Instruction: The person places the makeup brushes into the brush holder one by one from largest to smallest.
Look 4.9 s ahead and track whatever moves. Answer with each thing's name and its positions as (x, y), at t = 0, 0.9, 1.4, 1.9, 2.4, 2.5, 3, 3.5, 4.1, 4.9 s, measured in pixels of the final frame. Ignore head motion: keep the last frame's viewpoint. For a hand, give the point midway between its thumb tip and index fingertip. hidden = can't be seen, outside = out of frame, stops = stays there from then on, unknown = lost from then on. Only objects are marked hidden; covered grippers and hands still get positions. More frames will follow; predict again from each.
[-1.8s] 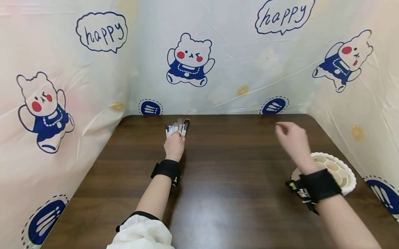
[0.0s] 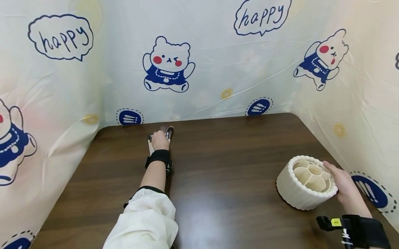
cream ribbed brush holder: hidden hidden (277, 183) (258, 178) (240, 174) (236, 173) (220, 173) (215, 174) stops
large dark powder brush: hidden hidden (166, 126) (171, 122) (180, 122) (180, 121) (201, 131) (208, 145) (217, 153) (218, 155)
left hand: (157, 136) (159, 138) (162, 132) (166, 119) (174, 116) (175, 117) (194, 128) (205, 147) (212, 161) (212, 164)

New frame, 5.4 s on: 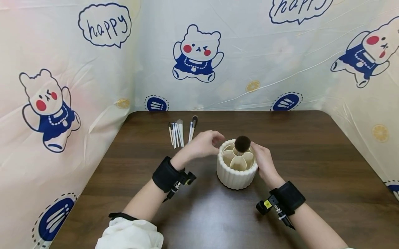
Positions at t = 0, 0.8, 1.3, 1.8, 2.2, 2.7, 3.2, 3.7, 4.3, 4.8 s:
medium grey-bristled brush: (181, 131) (181, 131) (181, 131) (186, 125) (186, 123) (194, 106) (227, 113) (235, 136) (234, 141) (234, 143)
left hand: (215, 143) (176, 121) (176, 126) (178, 127) (178, 124) (187, 100) (218, 107) (228, 134) (228, 144) (228, 147)

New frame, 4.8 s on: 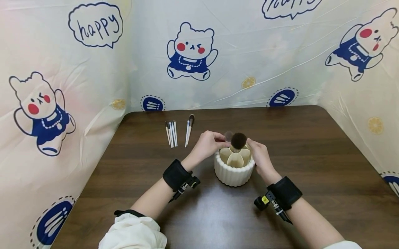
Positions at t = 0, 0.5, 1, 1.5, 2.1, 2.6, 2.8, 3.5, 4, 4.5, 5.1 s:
angled brown contour brush: (190, 129) (190, 129) (190, 129) (190, 129) (190, 129) (190, 129) (190, 129) (196, 122) (198, 129) (197, 131) (201, 115)
left hand: (224, 144) (223, 145) (222, 145) (217, 139) (192, 110) (186, 118) (186, 120) (189, 123) (190, 127) (189, 128) (196, 109)

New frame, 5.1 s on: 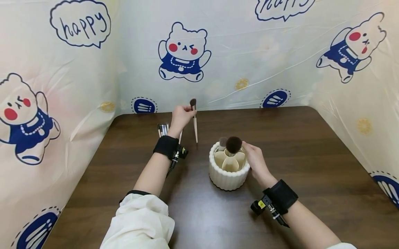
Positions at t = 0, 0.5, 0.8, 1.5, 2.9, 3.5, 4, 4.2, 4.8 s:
angled brown contour brush: (195, 118) (199, 118) (203, 135) (217, 149) (215, 157) stops
left hand: (190, 111) (198, 111) (201, 127) (216, 152) (214, 162) (207, 159) (207, 162) (206, 159) (204, 163)

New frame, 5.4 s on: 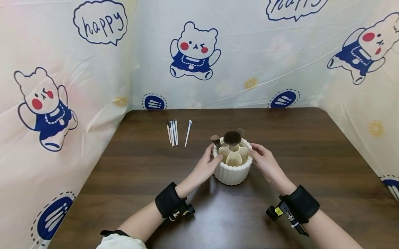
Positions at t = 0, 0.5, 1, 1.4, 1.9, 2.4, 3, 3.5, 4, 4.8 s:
left hand: (211, 150) (211, 160) (207, 150) (207, 157) (206, 152) (207, 155) (206, 152) (201, 142) (183, 123) (183, 128)

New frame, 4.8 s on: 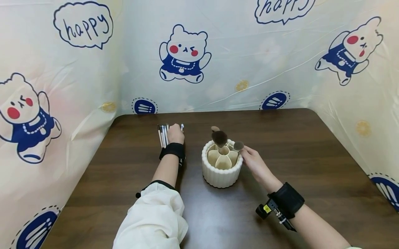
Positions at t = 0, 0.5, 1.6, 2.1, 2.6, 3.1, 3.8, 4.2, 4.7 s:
small white-tipped brush: (182, 131) (183, 131) (196, 123) (209, 138) hidden hidden hidden (212, 140) (212, 140)
left hand: (175, 131) (175, 132) (190, 121) (203, 139) (211, 147) (210, 149) (211, 148) (196, 135) (163, 117)

